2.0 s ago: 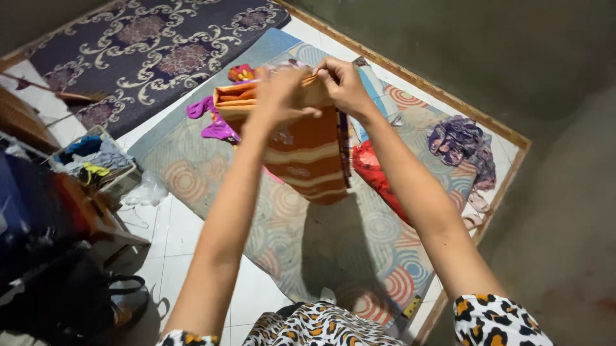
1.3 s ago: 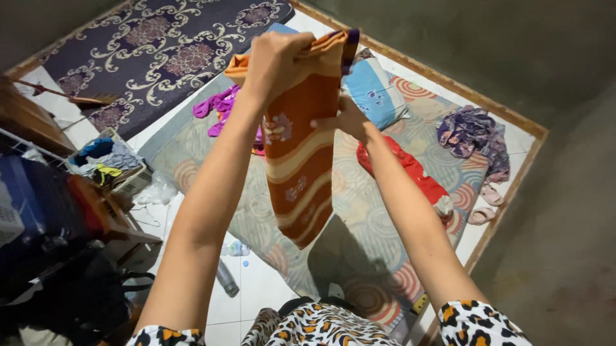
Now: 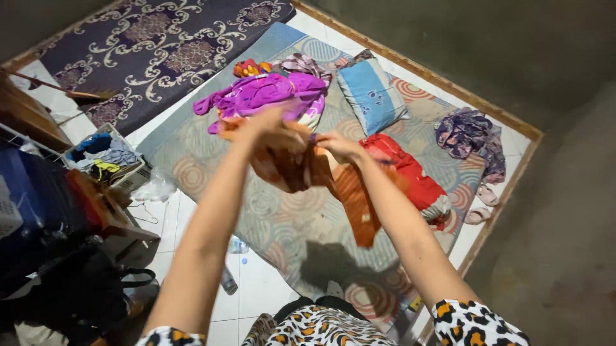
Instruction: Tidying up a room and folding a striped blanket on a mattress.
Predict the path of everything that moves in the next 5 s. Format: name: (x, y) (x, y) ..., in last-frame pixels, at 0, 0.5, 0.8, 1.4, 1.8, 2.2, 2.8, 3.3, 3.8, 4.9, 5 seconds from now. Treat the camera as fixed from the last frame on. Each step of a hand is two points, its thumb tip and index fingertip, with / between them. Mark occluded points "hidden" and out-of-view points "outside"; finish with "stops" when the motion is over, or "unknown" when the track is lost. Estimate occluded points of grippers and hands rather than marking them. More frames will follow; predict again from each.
orange striped blanket: (318, 168) (320, 166) (315, 161) (310, 158) (325, 177) (325, 185) (320, 185) (327, 187) (327, 188) (304, 156) (320, 167)
left hand: (296, 113)/(302, 120) (305, 141)/(305, 138) (293, 135)/(292, 129) (276, 137)/(279, 132) (250, 134)/(253, 128) (192, 141)/(188, 148) (316, 156)/(309, 125) (328, 166)/(311, 125) (333, 150)/(324, 145) (276, 123)/(245, 97) (311, 143)/(291, 108)
right hand: (316, 146)/(309, 145) (332, 156)/(334, 154) (352, 168)/(354, 164) (378, 135)/(379, 147) (419, 125)/(417, 126) (442, 157)/(445, 157) (321, 143)/(320, 150) (326, 142)/(326, 148) (332, 144)/(325, 141) (340, 125)/(328, 119) (332, 131)/(319, 125)

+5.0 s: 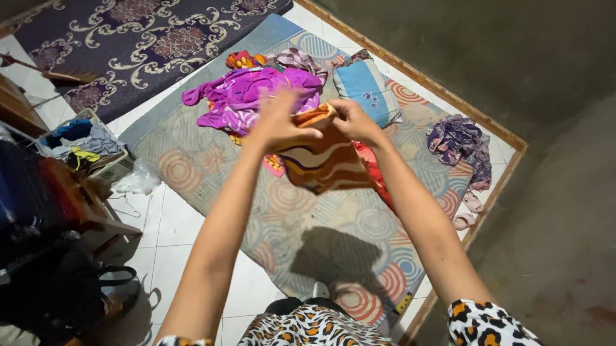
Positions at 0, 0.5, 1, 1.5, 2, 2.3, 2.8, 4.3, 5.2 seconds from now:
orange striped blanket: (322, 156) (306, 165) (299, 139) (299, 137) (298, 160) (296, 146) (315, 120) (323, 138) (322, 155)
left hand: (315, 131)/(297, 93) (327, 114)/(324, 107) (282, 71)/(286, 66) (223, 109)/(225, 118) (220, 118)/(222, 122) (211, 119)/(215, 124) (208, 97)/(211, 94) (281, 131)/(306, 122) (259, 128)/(304, 113)
right hand: (336, 120)/(324, 113) (331, 161)/(326, 138) (341, 179)/(350, 163) (383, 128)/(383, 123) (376, 135)/(380, 130) (382, 128)/(383, 117) (421, 100)/(422, 90) (370, 77)/(370, 84) (370, 76)/(355, 83)

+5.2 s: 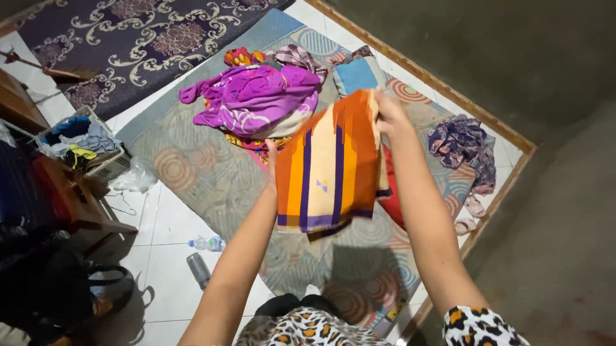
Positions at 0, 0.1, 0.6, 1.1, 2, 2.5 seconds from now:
orange striped blanket: (327, 165) (325, 169) (312, 153) (270, 95) (175, 6) outside
left hand: (264, 139)/(310, 123) (263, 138)/(309, 124) (282, 126)/(294, 131) (246, 91)/(250, 83) (149, 6)/outside outside
right hand: (376, 86)/(362, 94) (375, 95)/(358, 99) (338, 126)/(330, 130) (291, 65)/(285, 74) outside outside

